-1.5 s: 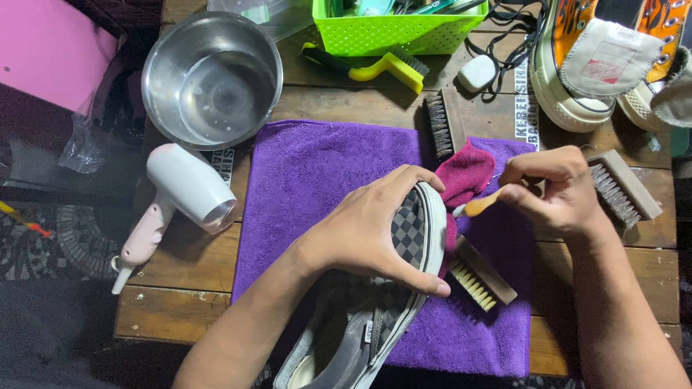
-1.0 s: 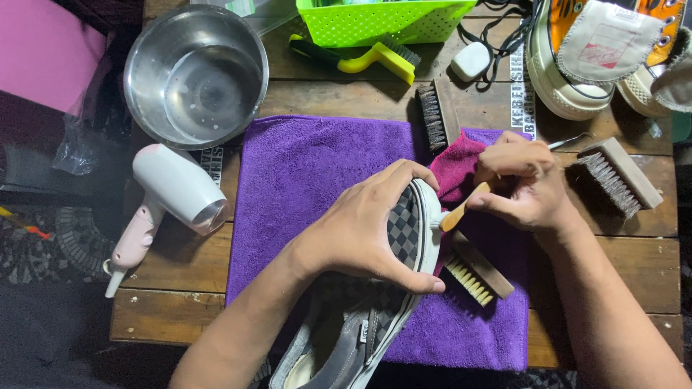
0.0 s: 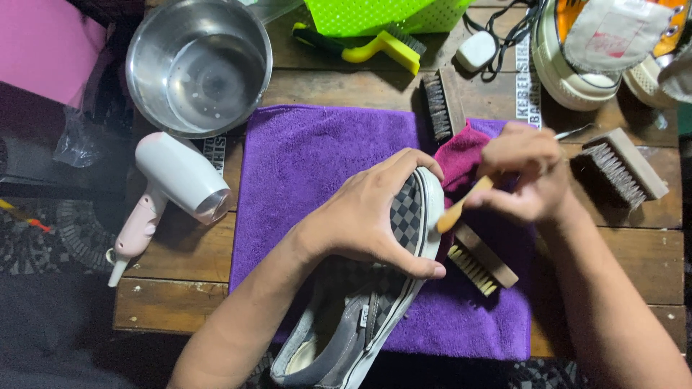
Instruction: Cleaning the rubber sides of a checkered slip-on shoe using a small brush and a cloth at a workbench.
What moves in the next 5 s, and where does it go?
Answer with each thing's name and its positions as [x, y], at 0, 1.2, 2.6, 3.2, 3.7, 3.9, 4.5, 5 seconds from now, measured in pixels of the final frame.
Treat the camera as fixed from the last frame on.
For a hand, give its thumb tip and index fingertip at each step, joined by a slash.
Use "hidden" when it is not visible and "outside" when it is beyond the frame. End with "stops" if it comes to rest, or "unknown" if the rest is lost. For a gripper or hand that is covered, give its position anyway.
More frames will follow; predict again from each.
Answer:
bamboo toothbrush: [478, 191] [474, 201] [478, 151] [482, 168] [479, 172] [476, 183] [482, 163] [479, 184]
left hand: [439, 273]/[439, 180] [438, 272]/[438, 180] [437, 274]/[447, 162] [436, 274]/[442, 175] stops
right hand: [464, 202]/[483, 171] [457, 226]/[483, 194] [455, 148]/[501, 165] [458, 180]/[500, 175] [461, 182]/[487, 163] [458, 202]/[484, 173] [460, 173]/[503, 163] [455, 199]/[499, 183]

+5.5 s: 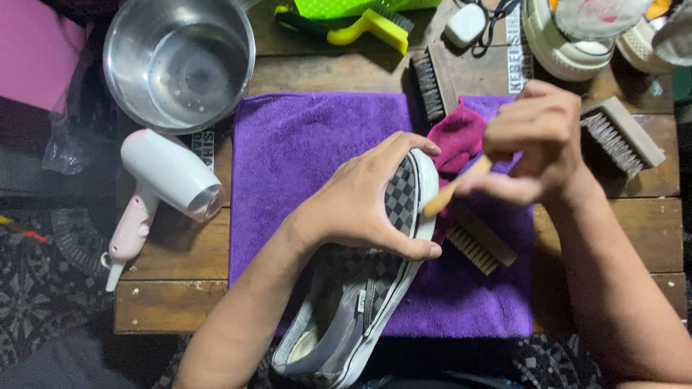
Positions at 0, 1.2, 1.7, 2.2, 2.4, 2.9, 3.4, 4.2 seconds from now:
bamboo toothbrush: [475, 172] [475, 157] [478, 156] [473, 148] [474, 136] [478, 141] [476, 148] [506, 154]
right hand: [456, 190]/[513, 165] [453, 167]/[521, 153] [457, 163]/[525, 153] [457, 161]/[511, 150] [455, 141]/[514, 140] [457, 149]/[498, 141] [455, 159]/[484, 143] [470, 110]/[481, 118]

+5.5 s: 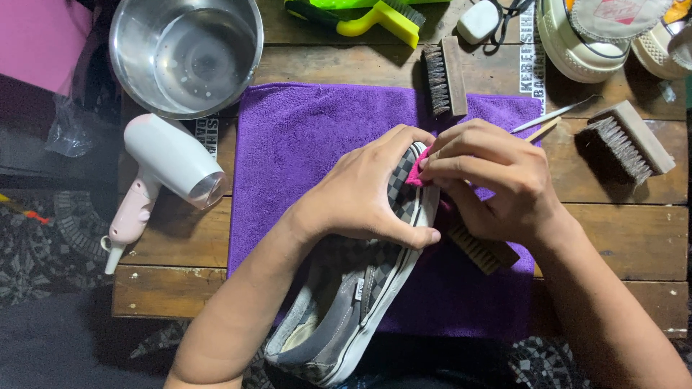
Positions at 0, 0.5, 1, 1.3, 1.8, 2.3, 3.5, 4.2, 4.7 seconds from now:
checkered slip-on shoe: [356, 266] [355, 266] [356, 265] [354, 264] [358, 263] [355, 266] [395, 270] [381, 244] [390, 255]
magenta cloth: [421, 170] [428, 185] [429, 183] [433, 175] [425, 171] [441, 178] [455, 144] [454, 146] [424, 133]
left hand: [437, 238]/[435, 145] [424, 249]/[442, 154] [426, 240]/[439, 151] [424, 243]/[440, 143] [436, 238]/[434, 140] [431, 252]/[442, 146] [417, 145]/[416, 172] [372, 104]/[370, 123] [376, 99]/[405, 121]
right hand: [437, 167]/[423, 178] [442, 227]/[423, 228] [446, 217]/[428, 212] [451, 221]/[426, 220] [450, 181]/[428, 187] [447, 236]/[432, 233] [475, 126]/[463, 126] [482, 104]/[473, 101] [436, 135]/[429, 131]

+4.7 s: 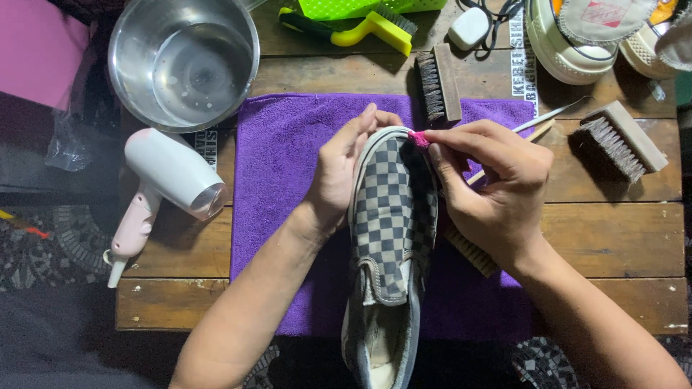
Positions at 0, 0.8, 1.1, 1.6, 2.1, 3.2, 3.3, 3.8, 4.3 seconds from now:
checkered slip-on shoe: [390, 259] [393, 268] [393, 263] [391, 260] [394, 262] [376, 231] [377, 231] [388, 235] [389, 269]
bamboo toothbrush: [523, 143] [523, 143] [523, 143] [523, 143] [523, 143] [522, 141] [535, 133] [482, 178] [494, 166]
magenta cloth: [419, 139] [391, 132] [380, 130] [396, 131] [398, 129] [440, 162] stops
wooden brush with yellow bristles: [474, 250] [474, 250] [474, 250] [474, 250] [474, 250] [474, 250] [474, 250] [473, 242] [490, 227]
thin metal pick: [538, 120] [538, 120] [538, 120] [538, 120] [538, 120] [517, 141] [516, 142] [527, 126] [527, 126]
left hand: [371, 107]/[401, 127] [320, 98]/[399, 128] [327, 96]/[417, 122] [323, 95]/[397, 137] [324, 96]/[395, 138] [308, 79]/[389, 109] [324, 92]/[388, 104] [337, 98]/[409, 136] [377, 121]/[417, 168]
right hand: [431, 141]/[424, 137] [371, 132]/[352, 143] [389, 126]/[379, 131] [416, 135]/[393, 143] [405, 133]/[391, 141] [515, 153]/[509, 140] [523, 137]/[517, 129] [480, 249]/[493, 207] [488, 234]/[493, 204]

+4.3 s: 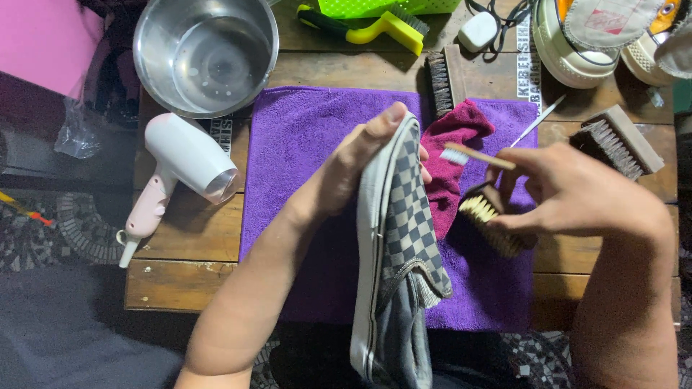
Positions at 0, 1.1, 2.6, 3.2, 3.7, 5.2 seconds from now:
checkered slip-on shoe: [398, 254] [393, 244] [391, 251] [398, 246] [401, 243] [415, 239]
bamboo toothbrush: [500, 162] [223, 44] [280, 41] [530, 68] [517, 137] [471, 172]
wooden brush with yellow bristles: [494, 219] [497, 196] stops
left hand: [393, 110]/[426, 160] [381, 176]/[426, 134] [377, 202]/[439, 128] [378, 206]/[453, 107] [390, 258]/[454, 130] [429, 260]/[470, 129]
right hand: [491, 228]/[497, 201] [303, 34]/[266, 31] [342, 36]/[297, 40] [549, 68]/[533, 90] [530, 133]/[542, 148] [456, 210]/[500, 168]

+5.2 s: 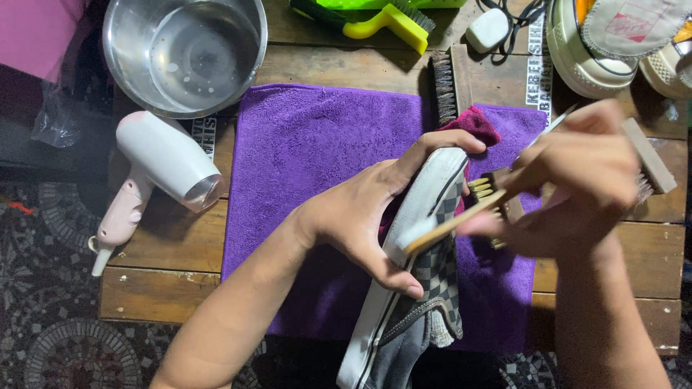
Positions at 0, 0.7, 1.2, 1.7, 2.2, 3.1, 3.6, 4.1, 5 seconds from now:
checkered slip-on shoe: [409, 272] [408, 276] [403, 277] [402, 275] [399, 273] [391, 274] stops
bamboo toothbrush: [476, 209] [465, 209] [460, 219] [476, 185] [487, 160] [470, 161] [481, 150] [481, 151] [472, 180]
left hand: [423, 296]/[475, 152] [423, 292]/[475, 151] [423, 293]/[473, 155] [417, 290]/[465, 150] [409, 288]/[457, 188] [394, 278]/[454, 174] [396, 275]/[455, 152] [401, 279]/[459, 158] [405, 278]/[455, 154]
right hand: [455, 236]/[505, 190] [445, 231]/[528, 216] [429, 244]/[484, 212] [448, 196]/[502, 184] [467, 157]/[518, 168] [443, 159]/[488, 166] [456, 146]/[504, 155] [455, 144]/[514, 158] [439, 193]/[522, 193]

